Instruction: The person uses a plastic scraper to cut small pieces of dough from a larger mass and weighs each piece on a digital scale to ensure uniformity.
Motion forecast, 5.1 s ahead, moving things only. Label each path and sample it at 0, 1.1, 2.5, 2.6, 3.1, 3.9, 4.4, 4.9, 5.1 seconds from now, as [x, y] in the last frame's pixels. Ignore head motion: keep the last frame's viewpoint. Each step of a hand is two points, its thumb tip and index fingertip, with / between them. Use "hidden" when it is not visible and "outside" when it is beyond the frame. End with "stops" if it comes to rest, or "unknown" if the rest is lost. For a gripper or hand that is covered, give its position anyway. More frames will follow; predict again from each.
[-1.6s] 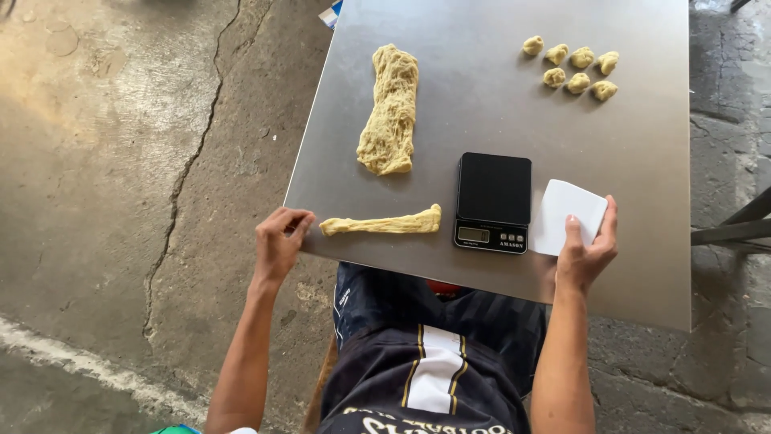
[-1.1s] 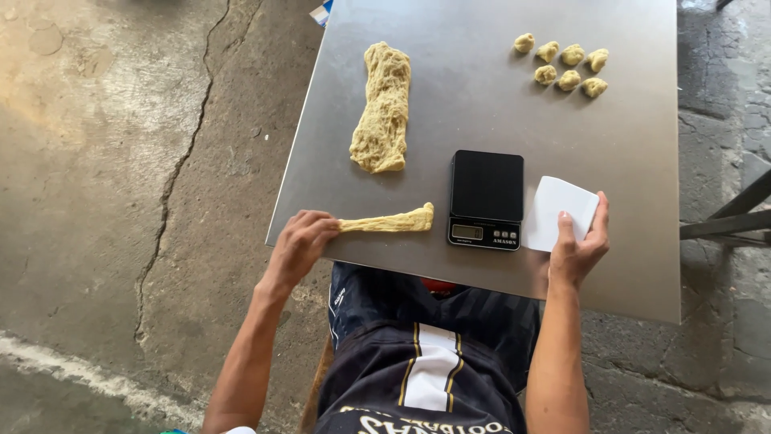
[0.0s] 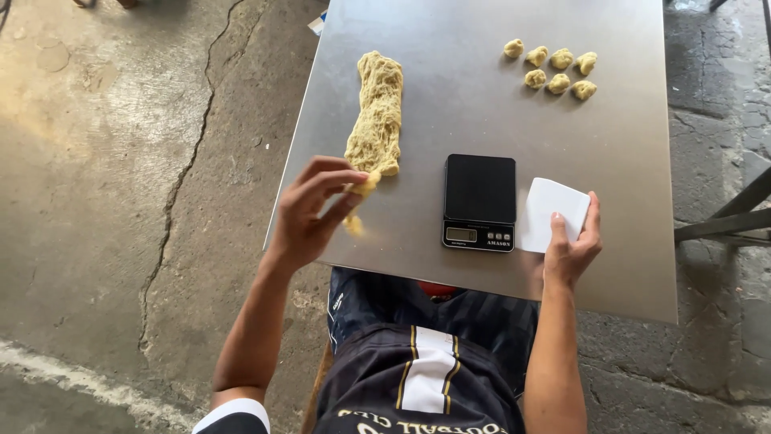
white plastic dough scraper: [554, 216] [555, 217] [403, 224] [399, 219] [444, 195] [593, 184] stops
thin strip of yellow dough: [359, 199] [354, 226] [352, 225] [352, 226] [345, 224] [351, 225] stops
small lump of yellow dough: hidden hidden hidden hidden [412, 217] [437, 192] [481, 176] [475, 185] [475, 185]
left hand: [360, 196]/[365, 178] [403, 237]/[407, 229] [395, 232]/[396, 224] [397, 233]/[396, 226] [398, 231]/[401, 212] [436, 172]/[447, 196] [507, 173]/[515, 156] [388, 202]/[406, 190] [389, 238]/[386, 217]
right hand: [557, 213]/[588, 194] [557, 216]/[591, 196] [412, 244]/[408, 192] [403, 245]/[402, 189] [454, 195]/[468, 141] [601, 192]/[654, 173] [601, 195]/[652, 175] stops

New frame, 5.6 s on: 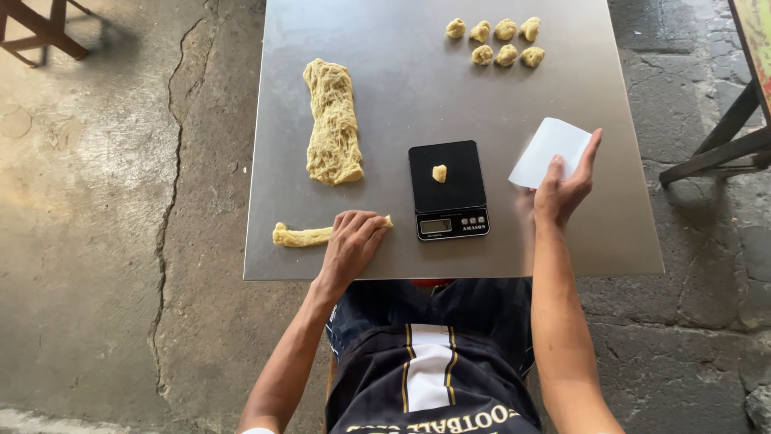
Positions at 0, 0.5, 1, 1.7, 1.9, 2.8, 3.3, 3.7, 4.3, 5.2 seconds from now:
white plastic dough scraper: [551, 156] [551, 155] [551, 155] [511, 170] [446, 196] [371, 236] [384, 213] [394, 195] [553, 155] [538, 159]
small piece of yellow dough: hidden hidden hidden hidden hidden hidden hidden [383, 225] [383, 225] [447, 169]
left hand: [385, 228]/[388, 221] [362, 233]/[364, 223] [366, 232]/[369, 227] [406, 248]/[399, 222] [375, 240]/[381, 220] [366, 231]/[365, 225] [362, 230]/[361, 225] [358, 229]/[361, 218] [389, 202]/[394, 191] [457, 192]/[454, 167]
right hand: [559, 160]/[602, 131] [560, 159]/[602, 131] [558, 159]/[601, 130] [518, 180]/[570, 148] [458, 205]/[487, 159] [378, 261]/[360, 213] [371, 246]/[360, 193] [397, 195]/[392, 156] [557, 169]/[587, 140] [539, 171]/[562, 142]

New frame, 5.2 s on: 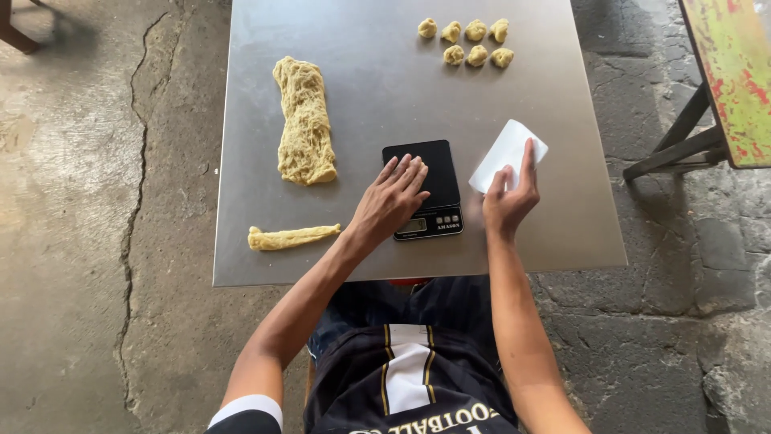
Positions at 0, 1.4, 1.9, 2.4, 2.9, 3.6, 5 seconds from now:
white plastic dough scraper: [508, 158] [497, 148] stops
left hand: [431, 191]/[427, 166] [361, 217]/[343, 188] [357, 219]/[344, 193] [360, 221]/[349, 197] [360, 219]/[350, 198] [363, 220]/[354, 199] [361, 221]/[355, 203]
right hand: [510, 170]/[531, 141] [496, 160]/[500, 165] [501, 162]/[503, 163] [498, 160]/[501, 156] stops

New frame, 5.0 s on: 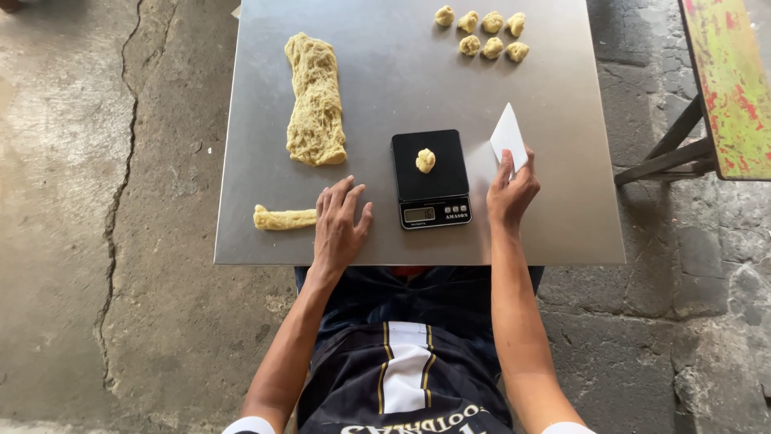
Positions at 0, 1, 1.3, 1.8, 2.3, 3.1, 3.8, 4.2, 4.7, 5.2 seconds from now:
white plastic dough scraper: [508, 141] [510, 140] [514, 139] [514, 138] [533, 143] [331, 202] [508, 122] [507, 130] stops
small piece of yellow dough: hidden hidden hidden hidden hidden hidden [365, 201] [425, 152] hidden hidden
left hand: [369, 205]/[363, 187] [367, 203]/[363, 186] [355, 212]/[352, 192] [346, 210]/[356, 208] [338, 212]/[349, 193] [328, 218]/[325, 212] [364, 201]/[369, 195] [423, 159]/[430, 155] [421, 173]/[433, 161] [425, 181]/[411, 134]
right hand: [510, 150]/[514, 147] [511, 149]/[515, 147] [514, 149]/[519, 149] [513, 148]/[518, 151] [528, 155]/[542, 152] [338, 229]/[333, 175] [516, 125]/[566, 96] [516, 133]/[556, 106] stops

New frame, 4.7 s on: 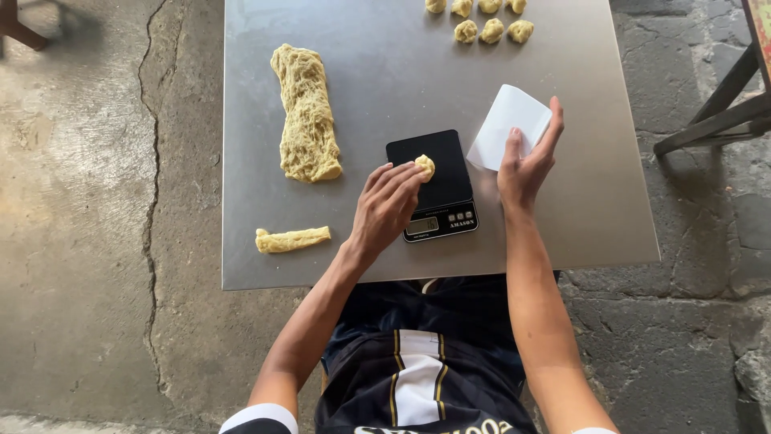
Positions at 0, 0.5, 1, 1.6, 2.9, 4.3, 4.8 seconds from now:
white plastic dough scraper: [508, 129] [509, 130] [508, 128] [509, 128] [528, 131] [336, 219] [387, 207]
left hand: [416, 186]/[428, 172] [419, 196]/[399, 147] [401, 235]/[384, 200] [392, 232]/[382, 201] [351, 238]/[354, 223] [338, 234]/[339, 230] [346, 236]/[338, 220]
right hand: [519, 128]/[559, 97] [520, 130]/[559, 100] [513, 133]/[550, 109] [515, 132]/[550, 114] [539, 141]/[589, 117] [346, 242]/[339, 191] [391, 206]/[397, 144]

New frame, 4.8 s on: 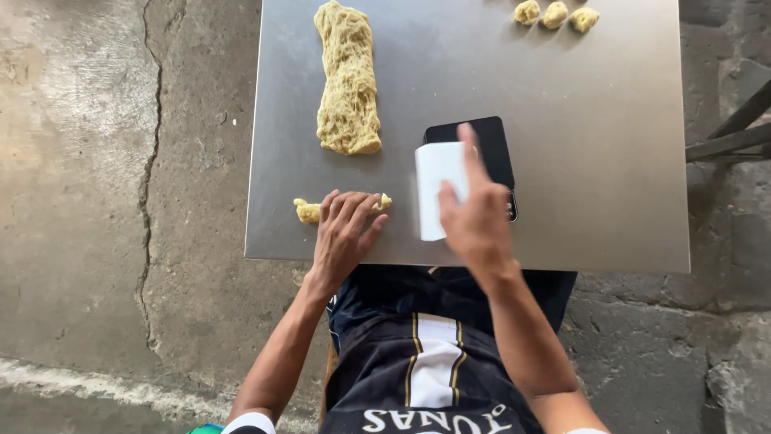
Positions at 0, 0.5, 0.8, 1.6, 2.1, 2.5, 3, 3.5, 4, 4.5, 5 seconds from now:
white plastic dough scraper: [443, 190] [582, 124] [566, 129] [554, 133] stops
small piece of yellow dough: [384, 201] [437, 171] [470, 148] hidden hidden hidden hidden hidden hidden hidden hidden
left hand: [384, 215]/[379, 197] [433, 173]/[439, 165] [475, 161]/[472, 156] [419, 215]/[435, 193] [418, 214]/[434, 191] [420, 213]/[434, 194] [473, 165]/[471, 158] [443, 175]/[475, 165] [362, 146]/[358, 150] [380, 170]/[381, 172] [428, 175]/[432, 168]
right hand: [447, 190]/[465, 125] [592, 127]/[656, 103] [574, 130]/[628, 107] [562, 134]/[607, 107] [562, 134]/[606, 108] [566, 131]/[609, 107] [568, 132]/[611, 106] [565, 134]/[608, 107] stops

